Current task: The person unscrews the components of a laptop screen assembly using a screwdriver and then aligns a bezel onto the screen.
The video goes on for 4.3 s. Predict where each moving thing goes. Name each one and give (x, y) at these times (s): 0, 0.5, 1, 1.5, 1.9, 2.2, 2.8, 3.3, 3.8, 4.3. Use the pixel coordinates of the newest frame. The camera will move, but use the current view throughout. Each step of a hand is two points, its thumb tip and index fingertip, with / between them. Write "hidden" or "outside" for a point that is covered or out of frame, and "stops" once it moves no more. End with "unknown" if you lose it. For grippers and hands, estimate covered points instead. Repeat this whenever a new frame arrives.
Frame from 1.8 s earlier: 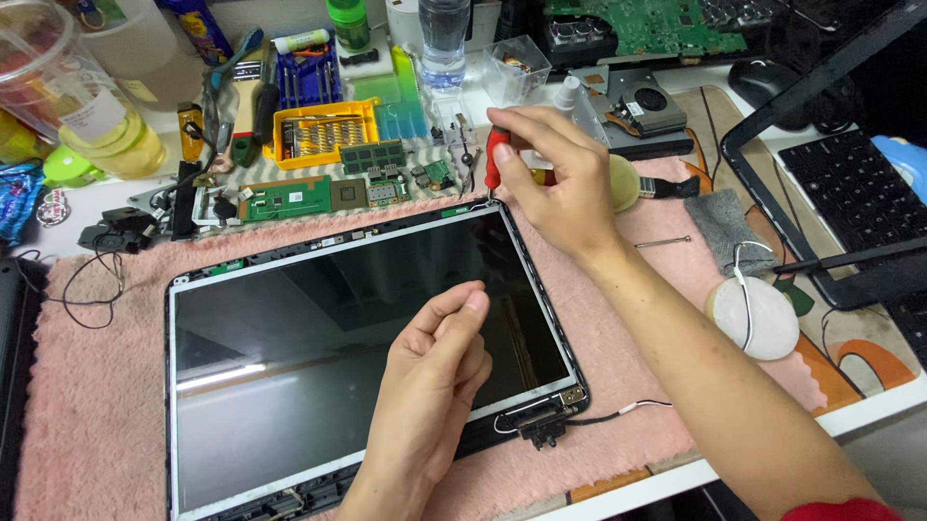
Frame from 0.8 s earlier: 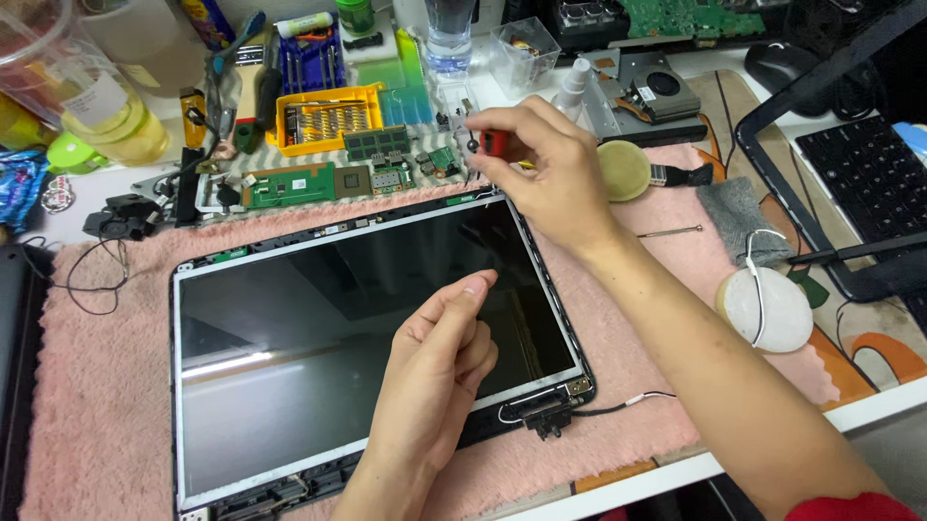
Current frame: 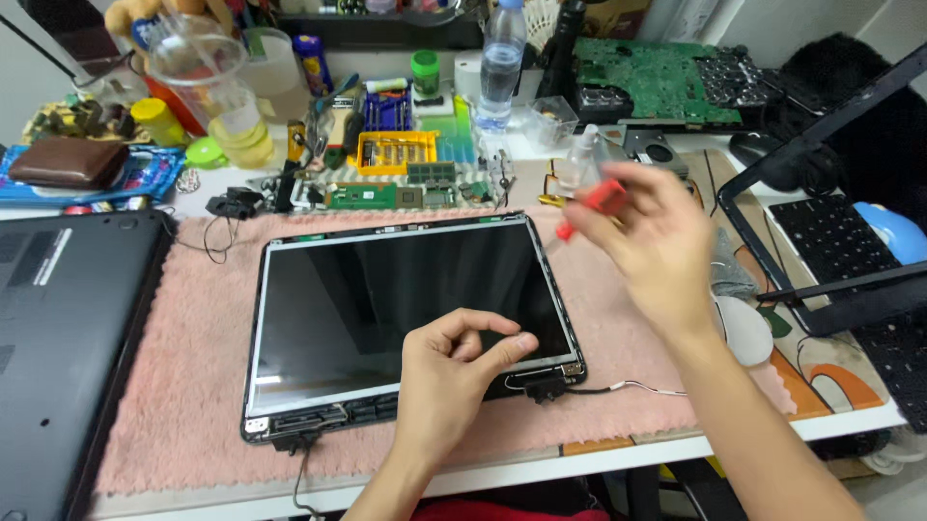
red-handled screwdriver: (587, 210) (620, 341) (624, 342) (611, 330) (596, 335) stops
left hand: (530, 337)/(515, 336) (575, 369)/(568, 362) (590, 360)/(585, 356) (559, 370)/(593, 365) (554, 354)/(517, 363) (551, 349)/(573, 394) (527, 336)/(574, 346) (469, 312)/(505, 274) (501, 354)/(501, 274) (502, 327)/(494, 274)
right hand: (573, 216)/(603, 171) (608, 363)/(645, 315) (610, 358)/(641, 319) (591, 344)/(612, 304) (576, 352)/(592, 310) (573, 351)/(590, 308) (565, 349)/(588, 312) (602, 342)/(605, 315) (592, 334)/(610, 312) (574, 348)/(596, 314)

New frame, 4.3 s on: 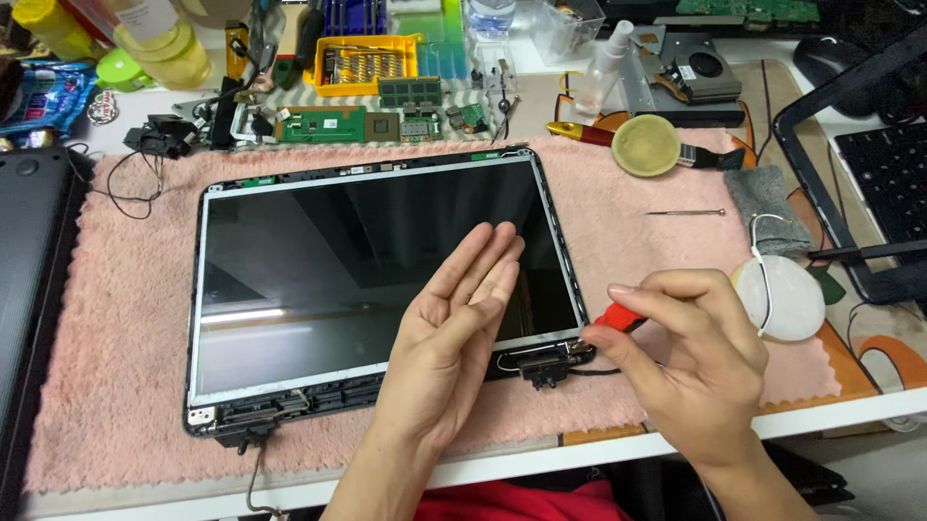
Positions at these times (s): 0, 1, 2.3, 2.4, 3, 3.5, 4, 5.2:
left hand: (498, 302)/(490, 230) (485, 243)/(517, 277) (490, 284)/(498, 295) (503, 289)/(508, 309) (511, 306)/(515, 290) (513, 312)/(514, 293) (514, 311)/(517, 294) (517, 314)/(520, 301)
right hand: (589, 328)/(620, 289) (616, 328)/(618, 280) (635, 322)/(625, 286) (634, 311)/(626, 278) (645, 325)/(623, 296) (626, 320)/(626, 290) (602, 332)/(640, 298) (595, 336)/(634, 304)

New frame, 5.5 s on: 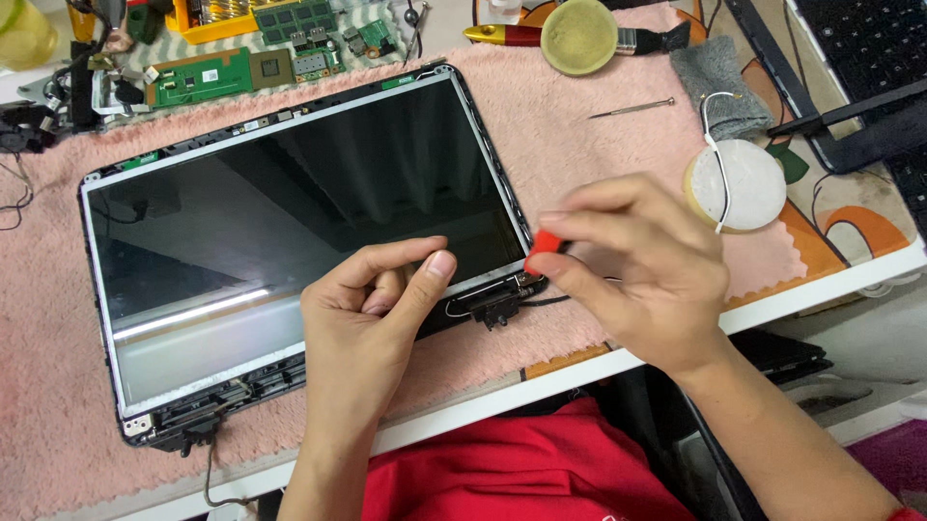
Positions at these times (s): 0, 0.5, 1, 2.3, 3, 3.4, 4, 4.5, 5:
red-handled screwdriver: (545, 247) (557, 240) (548, 238) (541, 253) (541, 257) (550, 257) (662, 269) (656, 257) (625, 277)
left hand: (443, 260)/(445, 242) (443, 258)/(445, 243) (443, 258)/(445, 243) (442, 260)/(444, 242) (444, 257)/(447, 242) (443, 254)/(447, 243) (559, 310)/(525, 305) (583, 296)/(560, 294) (578, 285)/(557, 280)
right hand: (530, 258)/(546, 221) (550, 246)/(566, 206) (565, 232)/(554, 200) (534, 258)/(542, 222) (513, 272)/(545, 235) (512, 267)/(568, 249) (642, 289)/(728, 231) (634, 278)/(714, 227) (592, 289)/(675, 250)

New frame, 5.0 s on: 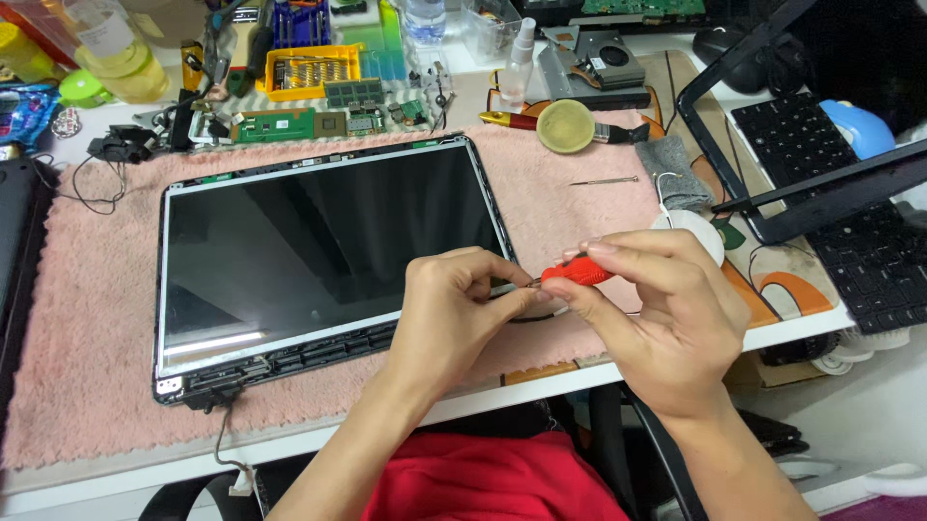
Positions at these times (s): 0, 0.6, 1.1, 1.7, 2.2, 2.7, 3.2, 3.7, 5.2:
red-handled screwdriver: (574, 272) (539, 268) (528, 266) (539, 259) stops
left hand: (546, 292)/(531, 288) (487, 296)/(500, 315) (454, 278)/(488, 270) (381, 275)/(407, 268) (333, 261)/(360, 241) (390, 241)/(379, 216) (405, 249)/(393, 244) (391, 236)/(397, 253) (396, 237)/(406, 227)
right hand: (553, 284)/(604, 250) (523, 280)/(542, 251) (521, 281)/(535, 247) (554, 261)/(558, 245) (542, 266)/(569, 236) (569, 264)/(560, 238) (548, 267)/(573, 243) (564, 264)/(556, 237) (569, 258)/(562, 232)

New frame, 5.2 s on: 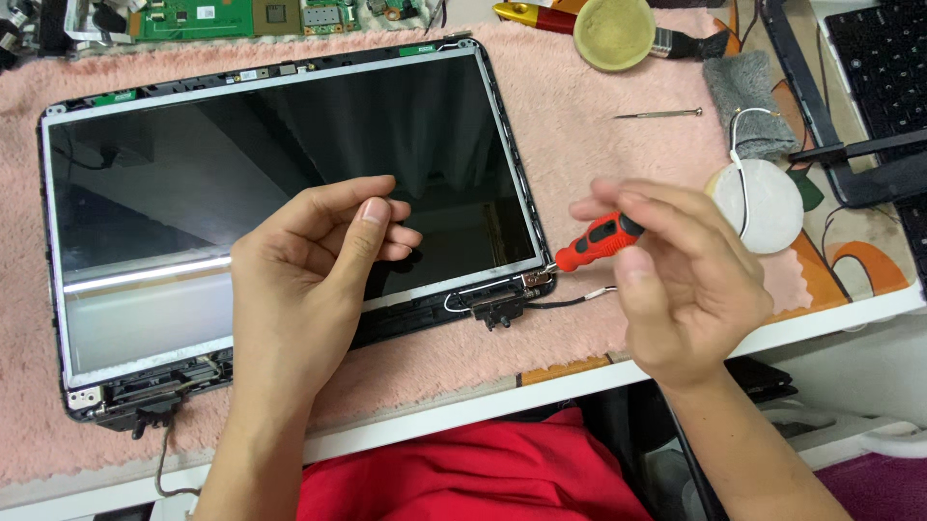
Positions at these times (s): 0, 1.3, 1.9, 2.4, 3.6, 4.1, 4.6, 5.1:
red-handled screwdriver: (597, 242) (594, 245) (583, 249) (594, 244) (571, 249) (527, 245) outside outside
left hand: (382, 204)/(396, 185) (382, 205)/(396, 186) (382, 204)/(397, 187) (384, 205)/(398, 186) (375, 207)/(390, 183) (43, 422)/(61, 399) outside outside
right hand: (633, 244)/(624, 204) (590, 261)/(621, 205) (585, 257)/(609, 226) (587, 250)/(613, 208) (575, 245)/(592, 219) (523, 250)/(576, 148) outside outside

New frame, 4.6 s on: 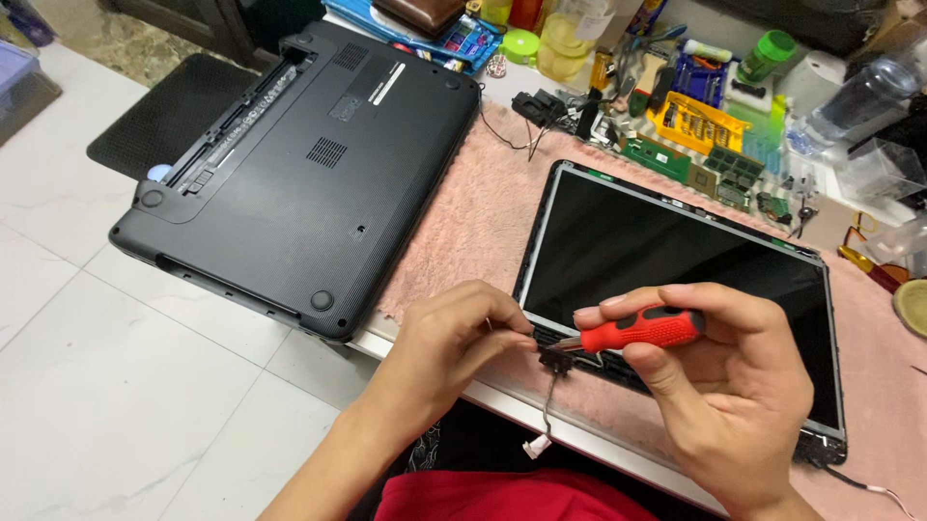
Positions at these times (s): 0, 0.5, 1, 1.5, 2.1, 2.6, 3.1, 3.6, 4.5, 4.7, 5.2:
red-handled screwdriver: (637, 330) (568, 310) (563, 296) (557, 297) (567, 288) (569, 279) (564, 296) (563, 303) (562, 287) (568, 293) (559, 288)
left hand: (529, 335)/(522, 340) (526, 324)/(520, 329) (526, 331)/(531, 315) (526, 333)/(519, 316) (518, 321)/(507, 331) (519, 317)/(496, 313) (515, 317)/(493, 318) (516, 316)/(495, 320) stops
right hand: (636, 351)/(674, 304) (568, 327)/(573, 280) (554, 311)/(562, 271) (545, 324)/(570, 278) (564, 302)/(579, 272) (581, 287)/(574, 255) (554, 308)/(579, 275) (559, 324)/(573, 285) (583, 287)/(569, 259) (555, 309)/(584, 278) (580, 299)/(568, 273)

